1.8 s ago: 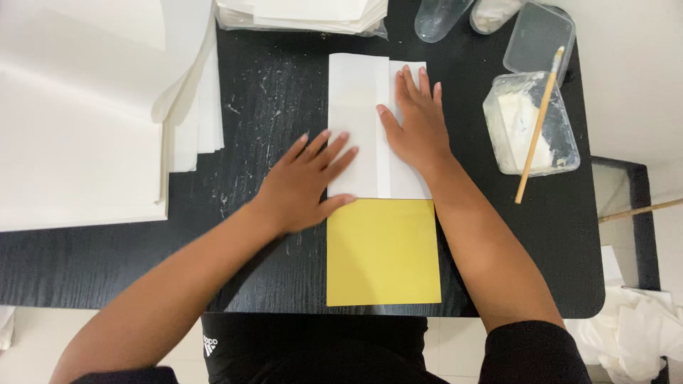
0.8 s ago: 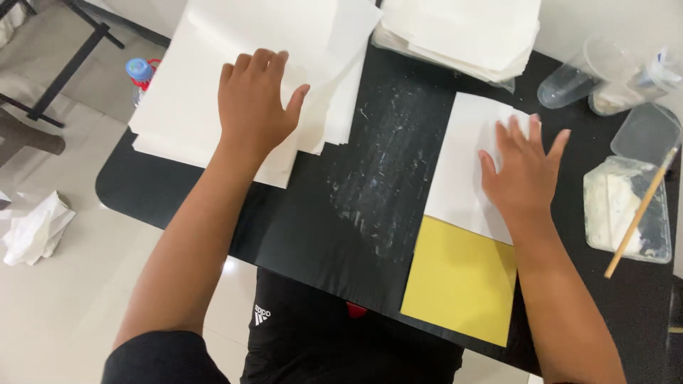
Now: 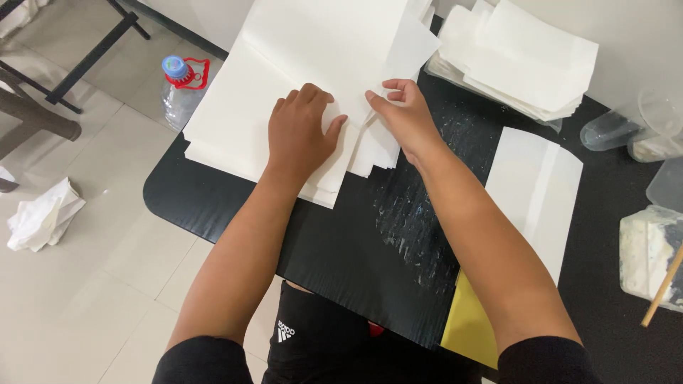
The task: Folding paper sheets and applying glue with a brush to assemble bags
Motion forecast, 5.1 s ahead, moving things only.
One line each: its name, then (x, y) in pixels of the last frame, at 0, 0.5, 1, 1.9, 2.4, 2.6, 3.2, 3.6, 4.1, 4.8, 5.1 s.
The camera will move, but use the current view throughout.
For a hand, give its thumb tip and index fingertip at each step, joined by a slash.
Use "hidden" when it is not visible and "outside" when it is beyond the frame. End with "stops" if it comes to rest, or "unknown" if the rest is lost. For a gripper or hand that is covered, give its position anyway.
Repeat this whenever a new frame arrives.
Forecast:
large thin white paper sheet: (315, 64) (312, 69) (309, 67) (289, 83) (264, 78) stops
left hand: (341, 118)/(329, 104) (342, 118)/(328, 108) (320, 102)/(310, 68) (341, 124)/(319, 84) (446, 196)/(456, 156) (502, 227)/(520, 186) (537, 191)/(553, 162) (524, 235)/(536, 197) (525, 241)/(541, 200) (516, 230)/(538, 196) (523, 245)/(536, 203)
right hand: (370, 94)/(387, 86) (356, 100)/(376, 82) (362, 125)/(340, 122) (391, 164)/(381, 134) (563, 195)/(568, 171) (557, 199)/(562, 172) (550, 197)/(558, 169) stops

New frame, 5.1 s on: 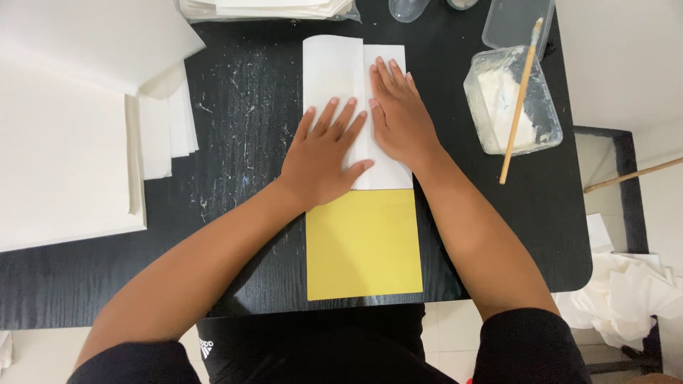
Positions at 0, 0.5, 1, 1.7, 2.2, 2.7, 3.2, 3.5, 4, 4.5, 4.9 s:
folded white bag paper: (357, 115) (358, 115) (356, 114) (327, 114) stops
wooden glue brush: (521, 100) (521, 100) (521, 100) (521, 100) (521, 100) (521, 100) (521, 100) (517, 103) (620, 63) (616, 67) (615, 71)
left hand: (370, 162)/(363, 113) (352, 121)/(322, 64) (367, 114)/(320, 62) (245, 110)/(219, 55) (365, 147)/(355, 102) (369, 158)/(360, 99) (376, 152)/(375, 95) (377, 156)/(383, 108) stops
right hand: (373, 99)/(371, 67) (376, 101)/(366, 71) (368, 107)/(349, 90) (352, 115)/(351, 75) (361, 110)/(353, 73) (369, 109)/(367, 72) (547, 86)/(526, 65) (533, 101)/(505, 89) (589, 67)/(561, 75) (592, 66)/(574, 72) (608, 63)/(596, 66)

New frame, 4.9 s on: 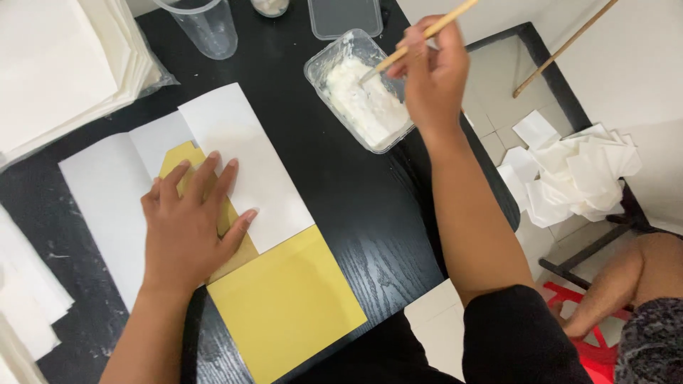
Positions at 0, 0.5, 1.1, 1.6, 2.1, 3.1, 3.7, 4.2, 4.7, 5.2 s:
wooden glue brush: (424, 36) (464, 22) (172, 58) (45, 143) (77, 192) (120, 204) (106, 210) (107, 203) (108, 203) (107, 167)
left hand: (252, 214)/(232, 166) (250, 216)/(223, 173) (187, 226)/(173, 197) (97, 229)/(86, 205) (97, 229)/(84, 206) (96, 228)/(82, 208) (97, 230)/(84, 209) (96, 229)/(82, 208) (97, 229)/(83, 208) (84, 229)/(81, 209)
right hand: (414, 30)/(409, 34) (452, 17)/(441, 24) (142, 70)/(156, 63) (50, 215)/(52, 188) (74, 278)/(66, 260) (104, 277)/(87, 263) (111, 292)/(90, 274) (108, 285)/(86, 265) (104, 280)/(89, 266) (95, 235)/(84, 216)

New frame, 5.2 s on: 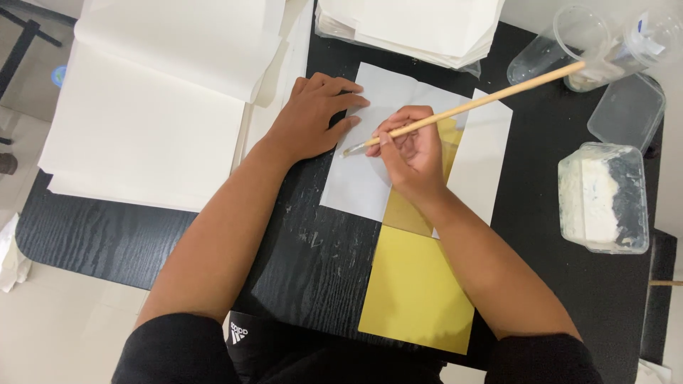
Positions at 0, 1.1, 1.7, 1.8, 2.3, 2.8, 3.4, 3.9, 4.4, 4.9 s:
wooden glue brush: (463, 109) (430, 118) (415, 117) (440, 105) (469, 104) (468, 102) (430, 50) (449, 44) (424, 61) (421, 57)
left hand: (356, 120)/(363, 106) (356, 119)/(366, 105) (356, 118)/(365, 105) (356, 119)/(366, 105) (389, 149)/(381, 129) (409, 243)/(411, 188) stops
right hand: (383, 136)/(396, 120) (361, 164)/(368, 151) (357, 171)/(363, 155) (370, 145)/(384, 130) (422, 102)/(436, 92) (435, 99)/(447, 88) (385, 78)/(398, 66) (390, 89)/(395, 76) (370, 121)/(368, 101) (368, 119)/(366, 98)

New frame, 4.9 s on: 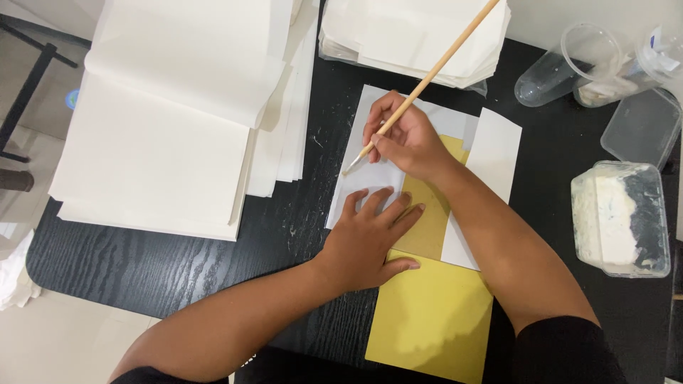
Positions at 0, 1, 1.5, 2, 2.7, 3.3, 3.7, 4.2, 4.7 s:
wooden glue brush: (426, 81) (437, 83) (428, 75) (445, 71) (439, 78) (459, 79) (469, 75) (453, 78) (454, 69)
left hand: (419, 266)/(419, 209) (420, 267)/(416, 206) (422, 269)/(415, 202) stops
right hand: (373, 142)/(371, 122) (381, 132)/(384, 110) (379, 111)/(386, 100) (392, 93)/(401, 86) (382, 109)/(388, 102) (389, 107)/(397, 102) (398, 103)/(407, 97) (391, 109)/(397, 97) (401, 87)/(409, 80)

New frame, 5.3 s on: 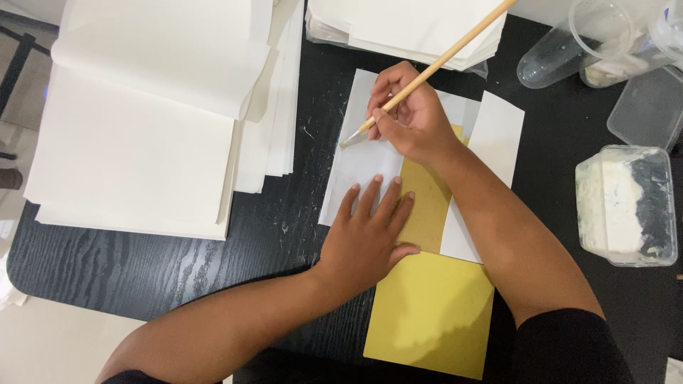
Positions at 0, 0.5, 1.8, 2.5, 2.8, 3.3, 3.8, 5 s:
wooden glue brush: (430, 70) (386, 92) (479, 55) (458, 53) (448, 47) (478, 49) (445, 57) (474, 49)
left hand: (419, 253)/(408, 195) (419, 252)/(409, 196) (421, 260)/(399, 169) stops
right hand: (373, 108)/(377, 94) (344, 160)/(339, 145) (395, 87)/(401, 76) (400, 67)/(410, 61) (402, 62)/(416, 55) (398, 69)/(406, 63) (388, 78)/(396, 69) (391, 74)/(397, 56)

